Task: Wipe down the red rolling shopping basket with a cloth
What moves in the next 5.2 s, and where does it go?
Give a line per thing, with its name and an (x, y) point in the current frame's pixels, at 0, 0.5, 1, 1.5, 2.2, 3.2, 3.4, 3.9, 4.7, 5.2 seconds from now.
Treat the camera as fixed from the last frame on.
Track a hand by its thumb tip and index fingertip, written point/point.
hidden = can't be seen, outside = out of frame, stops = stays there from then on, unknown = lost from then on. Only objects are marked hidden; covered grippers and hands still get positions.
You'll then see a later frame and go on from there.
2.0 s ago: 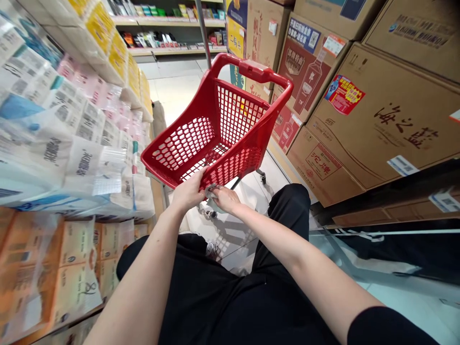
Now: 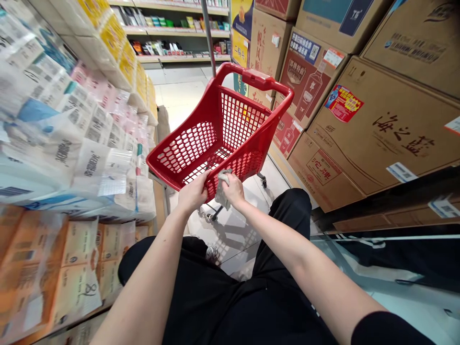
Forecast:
grey cleaning cloth: (223, 186) (220, 167) (222, 161) (214, 175) (220, 191) (225, 194) (221, 196) (222, 190) (228, 191) (229, 196)
left hand: (204, 189)/(210, 172) (204, 190)/(210, 174) (202, 192)/(202, 185) (207, 193)/(206, 190) (208, 197)/(211, 189) (210, 196)/(212, 187) (210, 196)/(212, 186) (211, 195)/(212, 186) (205, 193)/(207, 185) (205, 194)/(208, 184)
right hand: (224, 181)/(222, 177) (219, 176)/(215, 165) (225, 163)/(221, 157) (219, 181)/(212, 172) (222, 196)/(218, 186) (226, 192)/(222, 186) (222, 193)/(218, 185) (223, 191)/(219, 185) (229, 186)/(226, 177) (231, 192)/(227, 190)

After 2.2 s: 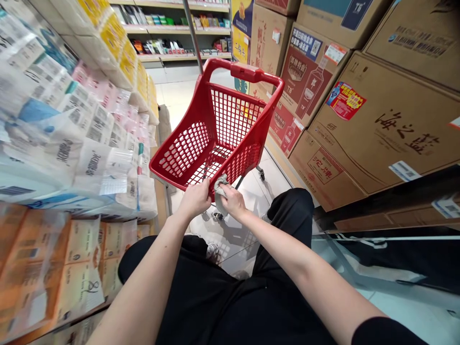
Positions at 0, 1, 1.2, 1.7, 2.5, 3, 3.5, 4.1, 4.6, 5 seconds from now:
grey cleaning cloth: (220, 190) (225, 192) (220, 195) (222, 189) (227, 189) (229, 195) (224, 196) (223, 198) (219, 197) (221, 202)
left hand: (207, 195)/(210, 188) (209, 195)/(212, 186) (210, 195)/(212, 185) (211, 193)/(212, 185) (204, 191)/(207, 184) (205, 192)/(207, 183) (205, 193)/(209, 180) (208, 194)/(211, 176) stops
right hand: (222, 195)/(218, 185) (226, 191)/(221, 185) (222, 192)/(218, 184) (223, 189)/(219, 183) (228, 184)/(225, 176) (230, 190)/(227, 188) (226, 195)/(222, 192) (223, 193)/(220, 192) (222, 200)/(218, 196) (220, 200)/(216, 196)

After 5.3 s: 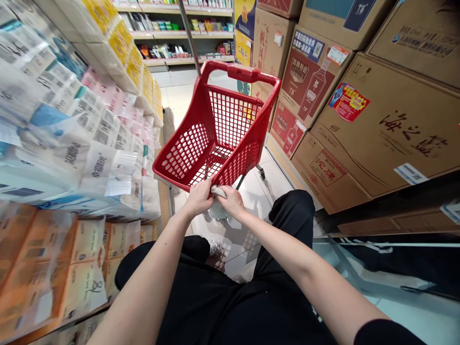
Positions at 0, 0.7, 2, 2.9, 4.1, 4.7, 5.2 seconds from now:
red rolling shopping basket: (217, 132) (214, 133) (211, 133) (211, 134) (209, 129) (205, 129) (204, 130)
grey cleaning cloth: (218, 199) (219, 183) (232, 168) (232, 189) (238, 191) (234, 189) (234, 193)
left hand: (210, 197)/(216, 176) (214, 197)/(210, 169) (211, 198)/(219, 186) (216, 198)/(222, 190) (221, 195)/(228, 181) (224, 193)/(228, 180) (220, 195)/(228, 180)
right hand: (217, 195)/(214, 191) (218, 188)/(216, 176) (230, 168)/(234, 159) (233, 192)/(234, 180) (239, 193)/(236, 188) (235, 187)/(234, 183) (235, 193)/(233, 191)

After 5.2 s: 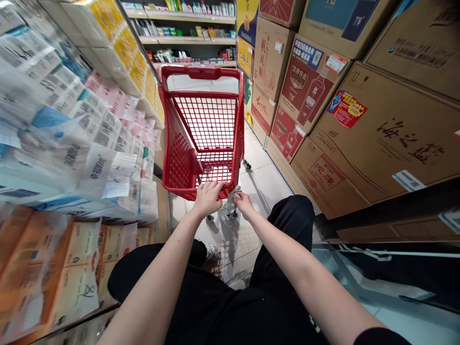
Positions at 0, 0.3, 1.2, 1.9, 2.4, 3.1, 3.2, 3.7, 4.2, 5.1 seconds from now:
red rolling shopping basket: (204, 134) (204, 135) (199, 135) (198, 138) (196, 138) (196, 137) (196, 138) (197, 137) (196, 136) (193, 136)
grey cleaning cloth: (233, 197) (231, 193) (230, 174) (235, 174) (240, 172) (235, 176) (242, 173) stops
left hand: (218, 199)/(226, 184) (220, 198)/(227, 184) (219, 199)/(224, 187) (206, 193)/(207, 190) (211, 192)/(213, 189) (213, 192)/(215, 190) (214, 192)/(216, 189) (214, 192)/(216, 188) (214, 191)/(215, 190) (209, 198)/(216, 183)
right hand: (234, 198)/(231, 195) (234, 193)/(232, 190) (224, 185)/(220, 180) (232, 186)/(224, 179) (240, 179)/(235, 175) (234, 184)/(227, 179) (243, 180)/(237, 175) (245, 184)/(241, 178) (246, 187)/(243, 181) (245, 191)/(240, 183)

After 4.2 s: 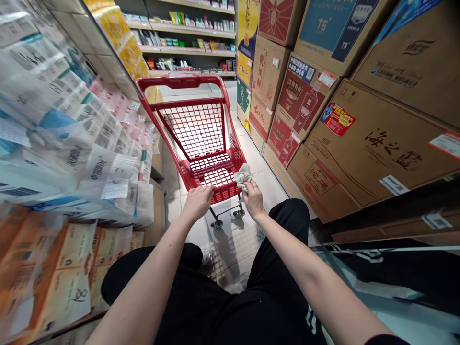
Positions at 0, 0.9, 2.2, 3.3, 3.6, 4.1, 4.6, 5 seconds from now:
grey cleaning cloth: (243, 176) (241, 178) (235, 179) (241, 176) (244, 174) (245, 180) (248, 204) (244, 191)
left hand: (214, 192)/(215, 192) (208, 199)/(216, 185) (208, 201)/(213, 182) (209, 202)/(217, 184) (211, 201)/(216, 192) (223, 192)/(217, 193) stops
right hand: (245, 189)/(242, 183) (243, 193)/(239, 185) (231, 184)/(228, 182) (241, 183)/(235, 178) (250, 180)/(243, 173) (253, 182)/(248, 177) (254, 189)/(252, 189) (243, 196)/(243, 190)

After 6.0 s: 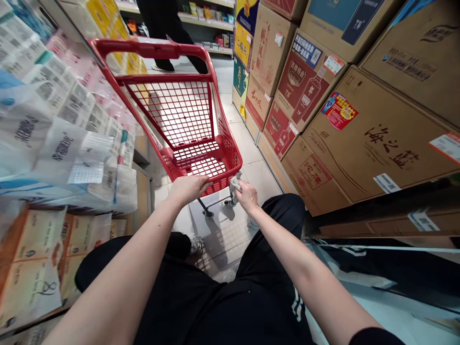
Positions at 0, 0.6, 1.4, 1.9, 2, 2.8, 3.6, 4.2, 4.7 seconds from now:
grey cleaning cloth: (235, 188) (234, 193) (229, 193) (224, 189) (224, 190) (225, 188) (225, 191) (224, 195) (230, 199)
right hand: (237, 186)/(235, 182) (236, 194)/(235, 191) (232, 194)/(231, 189) (227, 193)/(225, 187) (227, 192)/(226, 183) (225, 193)/(224, 186) (226, 195)/(224, 189) (226, 197)/(224, 190) (235, 195)/(233, 192)

